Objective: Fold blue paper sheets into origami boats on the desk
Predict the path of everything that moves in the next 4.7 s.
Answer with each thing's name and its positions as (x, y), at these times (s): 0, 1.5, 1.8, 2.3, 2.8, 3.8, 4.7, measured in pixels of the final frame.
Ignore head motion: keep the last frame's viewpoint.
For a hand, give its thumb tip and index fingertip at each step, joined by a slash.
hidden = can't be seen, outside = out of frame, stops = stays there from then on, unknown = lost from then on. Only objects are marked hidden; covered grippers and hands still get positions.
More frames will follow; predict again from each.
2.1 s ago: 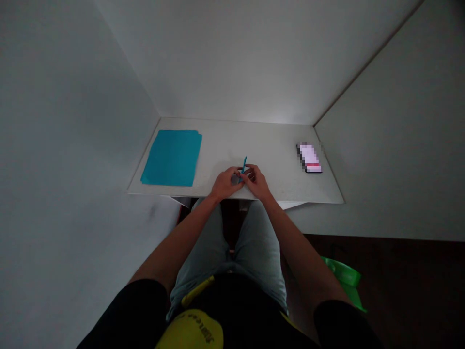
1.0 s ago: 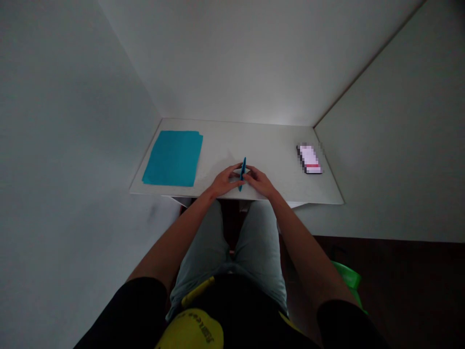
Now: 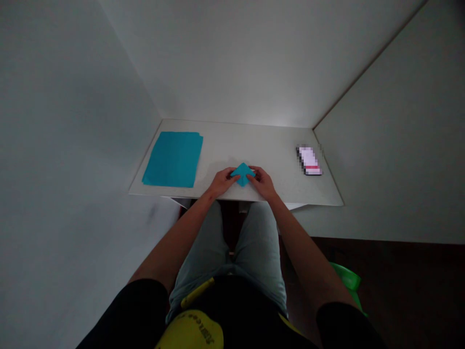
blue origami paper boat: (243, 174) (243, 174) (242, 173) (243, 173) (244, 176) (251, 175) (281, 147)
left hand: (240, 176)/(239, 171) (238, 171)/(235, 175) (233, 164)/(229, 177) (221, 160)/(225, 168) (225, 161)/(227, 171) (242, 175)/(242, 164) (238, 173)/(238, 164)
right hand: (247, 176)/(248, 170) (247, 173)/(253, 179) (248, 171)/(251, 182) (264, 165)/(255, 182) (259, 178)/(258, 172) (252, 194)/(251, 190) (275, 160)/(275, 161)

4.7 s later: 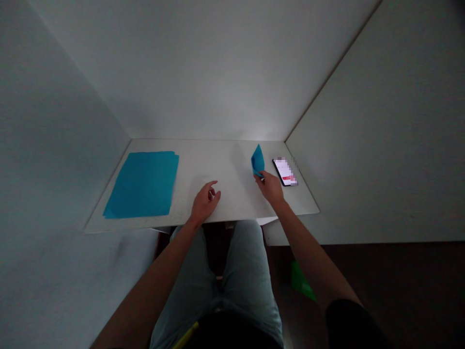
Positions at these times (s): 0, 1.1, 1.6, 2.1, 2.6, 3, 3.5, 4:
blue origami paper boat: (258, 162) (259, 151) stops
blue paper sheet: (143, 184) (145, 193) (150, 179) (206, 199) (223, 193) (231, 197) (226, 201) (222, 201)
left hand: (218, 192)/(217, 182) (155, 229)/(157, 215) (112, 184)/(121, 181) (180, 184)/(177, 182) (208, 176)/(214, 185) (225, 196)/(221, 188) (219, 210)/(226, 200) (222, 211)/(219, 191)
right hand: (254, 175)/(254, 175) (242, 192)/(243, 185) (242, 191)/(243, 186) (237, 197)/(235, 187) (235, 200)/(231, 190) (248, 188)/(246, 181) (236, 200)/(231, 190) (224, 202)/(223, 187)

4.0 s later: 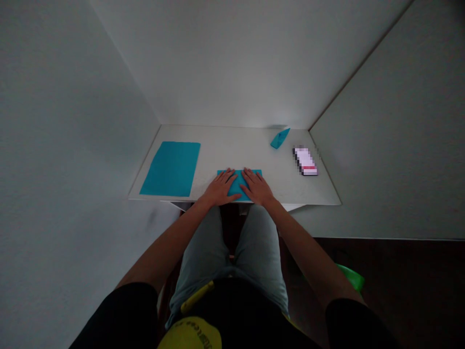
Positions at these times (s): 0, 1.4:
blue paper sheet: (239, 184) (231, 178)
left hand: (238, 194)/(236, 176) (222, 182)/(205, 168)
right hand: (241, 185)/(240, 172) (263, 178)/(263, 174)

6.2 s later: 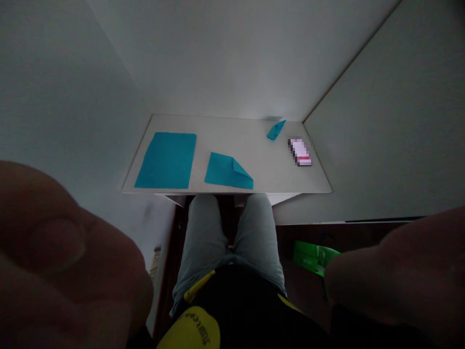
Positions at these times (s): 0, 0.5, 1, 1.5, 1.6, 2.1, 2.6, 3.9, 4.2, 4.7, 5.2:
blue paper sheet: (228, 172) (228, 172) (228, 172) (227, 171) (230, 173) (236, 176) (238, 178) (240, 180) (242, 181) (239, 179) (242, 187)

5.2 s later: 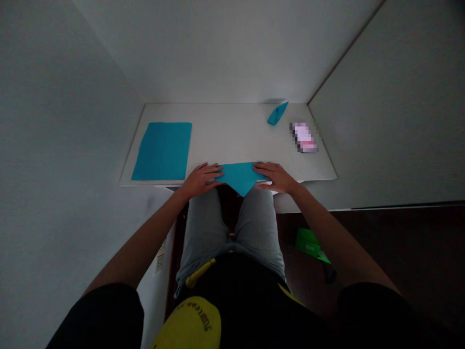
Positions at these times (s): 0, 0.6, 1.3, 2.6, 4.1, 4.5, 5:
blue paper sheet: (240, 176) (241, 178) (240, 173) (243, 178) (240, 159) stops
left hand: (218, 184)/(223, 175) (223, 175)/(221, 164) (221, 168)/(222, 165) (225, 183)/(227, 180) (224, 162)/(220, 167) (227, 165)/(222, 170) (224, 169)/(226, 158)
right hand: (256, 185)/(251, 170) (258, 176)/(253, 168) (255, 168)/(253, 157) (254, 189)/(255, 166) (255, 161)/(258, 158) (248, 160)/(255, 151) (247, 161)/(249, 150)

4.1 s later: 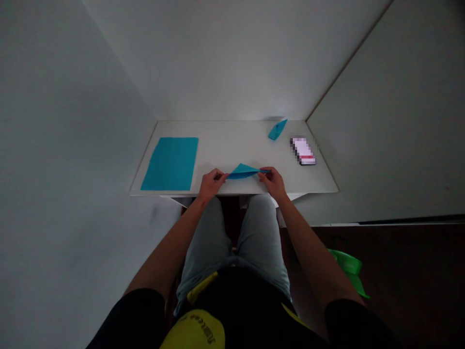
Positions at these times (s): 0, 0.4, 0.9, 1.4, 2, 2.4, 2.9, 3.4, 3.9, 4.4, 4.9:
blue paper sheet: (243, 172) (244, 171) (245, 173) (246, 171) (236, 176) (237, 181) (237, 182) (238, 187) (241, 177) (238, 179) (243, 181)
left hand: (228, 174)/(224, 179) (231, 177)/(226, 181) (227, 180)/(229, 171) (238, 173)/(241, 166) (223, 176)/(228, 171) (228, 180)/(228, 181) (229, 181)/(237, 175) (229, 192)/(235, 189) (227, 174)/(232, 173) (231, 188)/(236, 177) (242, 195)/(244, 187)
right hand: (258, 173)/(260, 170) (251, 172)/(258, 164) (250, 173)/(252, 163) (245, 172)/(249, 157) (247, 179)/(242, 172) (248, 182)/(247, 181) (245, 182)/(237, 176) (248, 195)/(242, 188) (255, 173)/(249, 172) (237, 190)/(235, 176) (251, 187)/(249, 177)

